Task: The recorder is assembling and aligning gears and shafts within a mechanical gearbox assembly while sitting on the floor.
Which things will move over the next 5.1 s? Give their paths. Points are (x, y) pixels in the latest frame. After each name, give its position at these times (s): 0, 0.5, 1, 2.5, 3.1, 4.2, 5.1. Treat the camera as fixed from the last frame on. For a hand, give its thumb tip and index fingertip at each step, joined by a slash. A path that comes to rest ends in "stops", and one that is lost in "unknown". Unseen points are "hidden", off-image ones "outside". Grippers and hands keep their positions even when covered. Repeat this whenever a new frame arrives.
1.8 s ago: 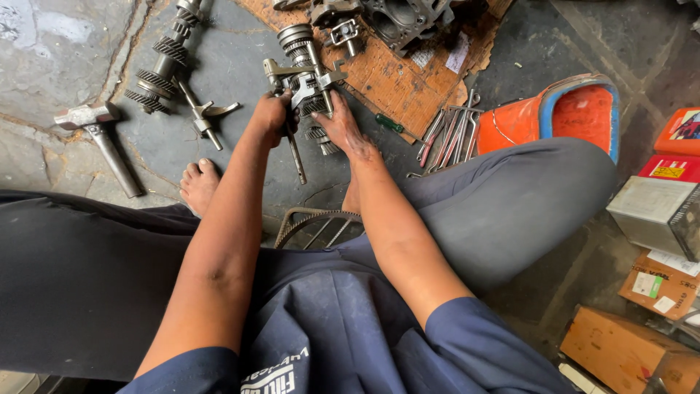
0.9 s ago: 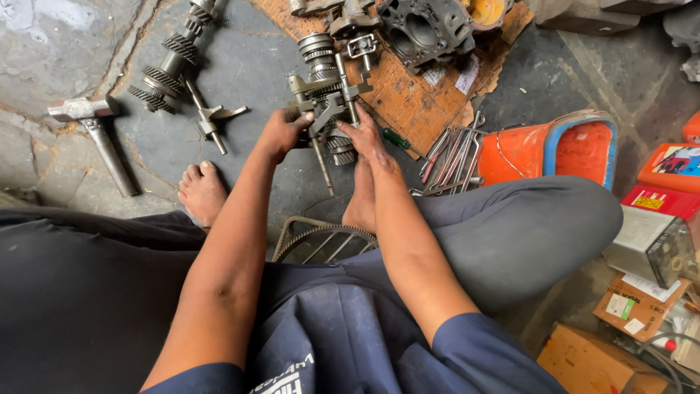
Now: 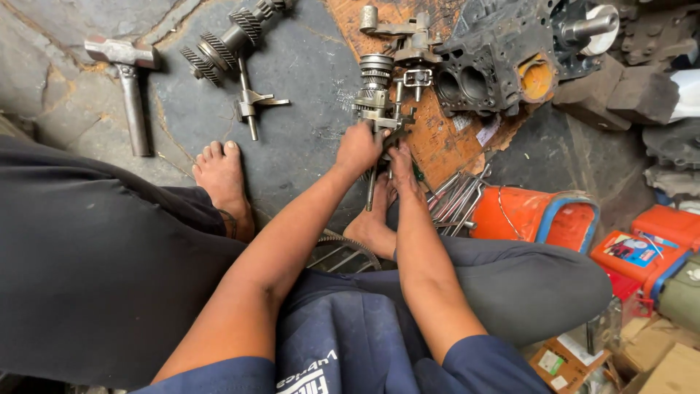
main gear shaft with bearing: (373, 104) (369, 109) (374, 112) (356, 109) stops
long selector rod with levers: (377, 137) (361, 138) (365, 135) (370, 130) (374, 111) (369, 121) (353, 129)
shift fork on rod: (397, 118) (394, 127) (392, 123) (391, 114) hidden (382, 111) (372, 111)
left hand: (387, 132)/(370, 132) (366, 131)/(364, 132) (373, 130)/(373, 132) (386, 114)/(355, 99) (389, 128)/(355, 97) (373, 127)/(354, 83) (359, 124)/(350, 89)
right hand: (387, 146)/(386, 133) (384, 141)/(382, 132) (383, 138)/(381, 131) (382, 139)/(379, 132) (401, 130)/(380, 131) (375, 135)/(369, 130) (357, 138)/(368, 122)

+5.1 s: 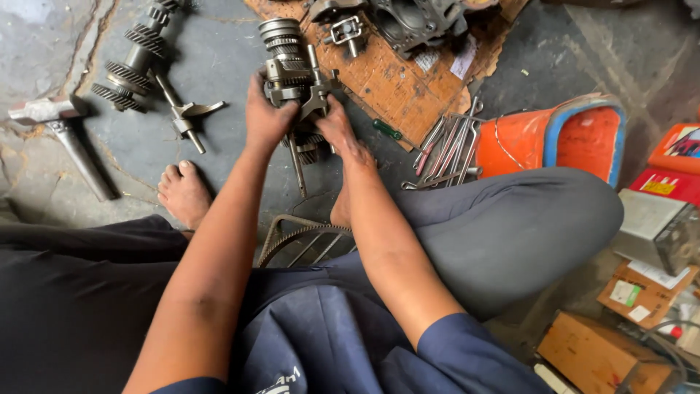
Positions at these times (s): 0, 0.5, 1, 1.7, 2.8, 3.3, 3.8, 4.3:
main gear shaft with bearing: (293, 88) (293, 91) (300, 88) (304, 92) (308, 101) (311, 102) (307, 107) (300, 102)
long selector rod with levers: (287, 109) (270, 115) (258, 111) (224, 88) (274, 70) (272, 67) (273, 78) (265, 65)
shift fork on rod: (318, 82) (313, 82) (316, 80) (320, 87) (324, 93) (329, 96) (325, 100) (320, 99)
left hand: (291, 101)/(268, 67) (275, 104)/(256, 68) (263, 103)/(266, 68) (224, 67)/(215, 48) (270, 2)/(263, 12) (276, 3)/(281, 19) (276, 10)/(269, 27) (234, 28)/(222, 38)
right hand: (311, 115)/(321, 95) (294, 116)/(305, 97) (298, 114)/(308, 93) (303, 115)/(313, 96) (303, 118)/(316, 97) (310, 117)/(318, 97) (305, 122)/(315, 101) (298, 123)/(310, 104)

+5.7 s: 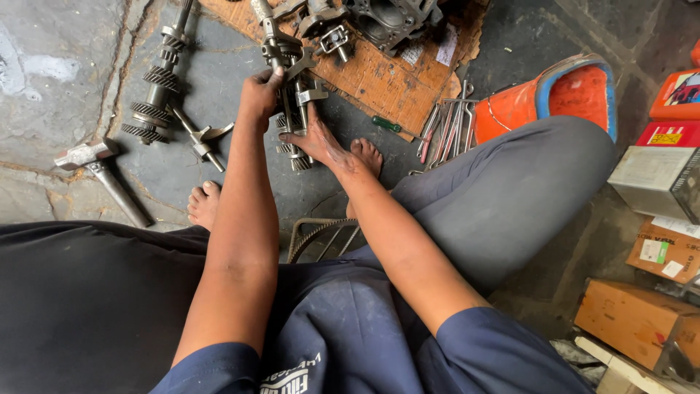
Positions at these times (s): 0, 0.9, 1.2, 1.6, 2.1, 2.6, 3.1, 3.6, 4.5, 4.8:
shift fork on rod with notched tab: (201, 138) (205, 137) (234, 132) (253, 120) (225, 112) (235, 79) (230, 64) (257, 96) (278, 104) (280, 97)
left hand: (281, 68)/(285, 73) (194, 127)/(190, 134) (230, 123)/(218, 133) (263, 117)/(252, 119) (221, 97)/(223, 100) (236, 77)/(236, 64) (244, 82)/(229, 62) (230, 79)/(264, 102) (288, 109)/(275, 114) (294, 111)/(281, 110)
right hand: (279, 138)/(304, 97) (291, 135)/(317, 102) (293, 134)/(318, 101) (295, 134)/(316, 101) (296, 133)/(311, 104) (295, 132)/(316, 103) (295, 134)/(319, 103) (292, 131)/(319, 99) (294, 131)/(319, 102) (299, 129)/(316, 99)

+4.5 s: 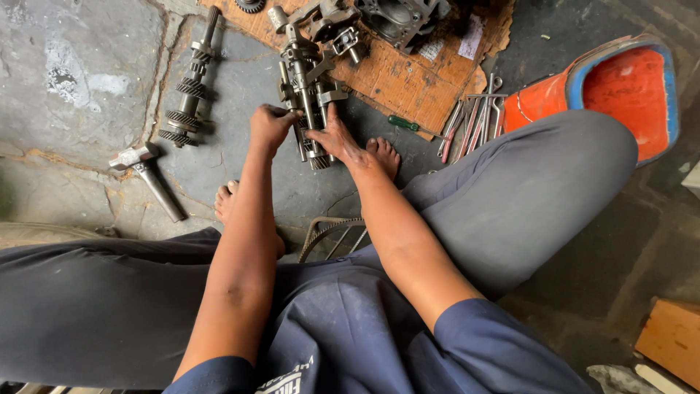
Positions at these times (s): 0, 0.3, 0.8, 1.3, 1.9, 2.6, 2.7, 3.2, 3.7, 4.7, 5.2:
shift fork on rod with notched tab: (291, 107) (293, 100) (284, 103) (272, 105) (242, 105) (228, 107) (224, 115) (277, 96) (263, 92) (280, 93) (286, 97)
left hand: (299, 113)/(288, 118) (305, 114)/(293, 114) (290, 112)/(282, 114) (283, 112)/(261, 99) (250, 100)/(231, 98) (236, 106)/(228, 105) (229, 94)/(228, 95) (284, 86)/(266, 71) (273, 98)/(260, 79) (275, 74)/(282, 79) (290, 82)/(285, 85)
right hand: (308, 133)/(334, 103) (312, 132)/(330, 99) (304, 135)/(325, 97) (305, 130)/(323, 100) (297, 132)/(326, 104) (302, 133)/(324, 99) (301, 134)/(324, 99) (300, 135)/(324, 106) stops

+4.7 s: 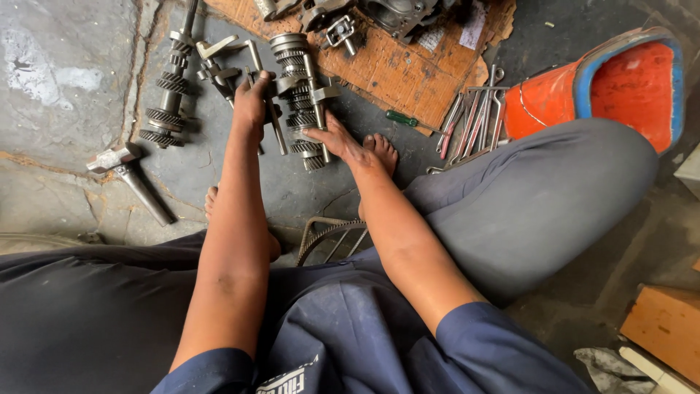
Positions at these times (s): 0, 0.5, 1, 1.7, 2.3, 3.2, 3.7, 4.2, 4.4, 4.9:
main gear shaft with bearing: (301, 102) (301, 102) (301, 100) (303, 101) (295, 97) (294, 100) (294, 89) stops
shift fork on rod with notched tab: (268, 92) (275, 95) (286, 86) (302, 81) (296, 81) (303, 79) (300, 73) (302, 72) (301, 74) (296, 75)
left hand: (262, 71)/(270, 77) (278, 79)/(273, 83) (296, 91)/(267, 75) (310, 103)/(292, 76) (296, 108)/(287, 75) (310, 125)/(268, 78) (314, 120)/(273, 101) (318, 134)/(275, 95) (320, 132)/(279, 86) (315, 132)/(279, 88)
right hand: (305, 131)/(308, 109) (306, 131)/(313, 105) (299, 132)/(310, 100) (299, 121)/(311, 90) (307, 95)/(324, 85) (297, 71)/(309, 64) (326, 68)/(333, 61) (315, 87)/(340, 68) (317, 84)/(341, 66) (321, 88)/(345, 68)

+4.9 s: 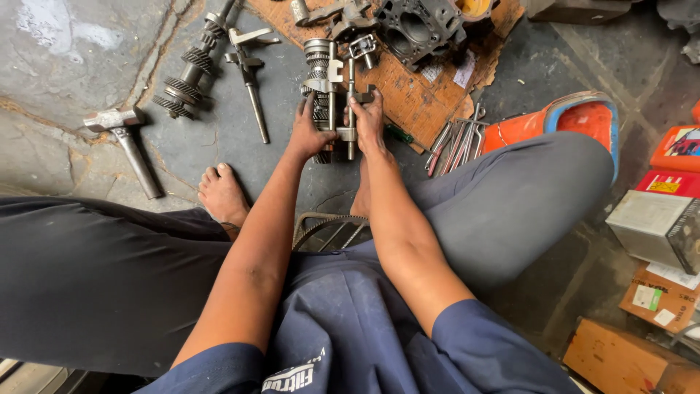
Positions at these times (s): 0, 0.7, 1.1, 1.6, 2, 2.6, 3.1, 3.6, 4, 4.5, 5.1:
shift fork on rod: (352, 107) (330, 91) (333, 89) (330, 84) (313, 87) (309, 97) (302, 99) (323, 93) (326, 98) (324, 104) (329, 114)
shift fork on rod with notched tab: (331, 83) (317, 86) (318, 85) (327, 82) (334, 79) (333, 81) (331, 81) (339, 77) (341, 83) (340, 89) (338, 98)
left hand: (336, 138)/(311, 91) (343, 140)/(291, 90) (339, 139)/(303, 107) (342, 94)/(323, 67) (317, 94)/(311, 81) (313, 108)/(305, 92) (308, 104)/(302, 88) (337, 101)/(312, 81) (331, 118)/(318, 83) (326, 106)/(316, 76) (310, 119)/(297, 79)
right hand: (351, 99)/(373, 87) (328, 78)/(345, 57) (332, 82)/(361, 64) (333, 78)/(356, 60) (329, 94)/(344, 65) (329, 95)/(342, 66) (326, 96)/(339, 69) (334, 92)/(346, 75) (326, 98)/(346, 73) (325, 105)/(337, 62) (350, 116)/(342, 66)

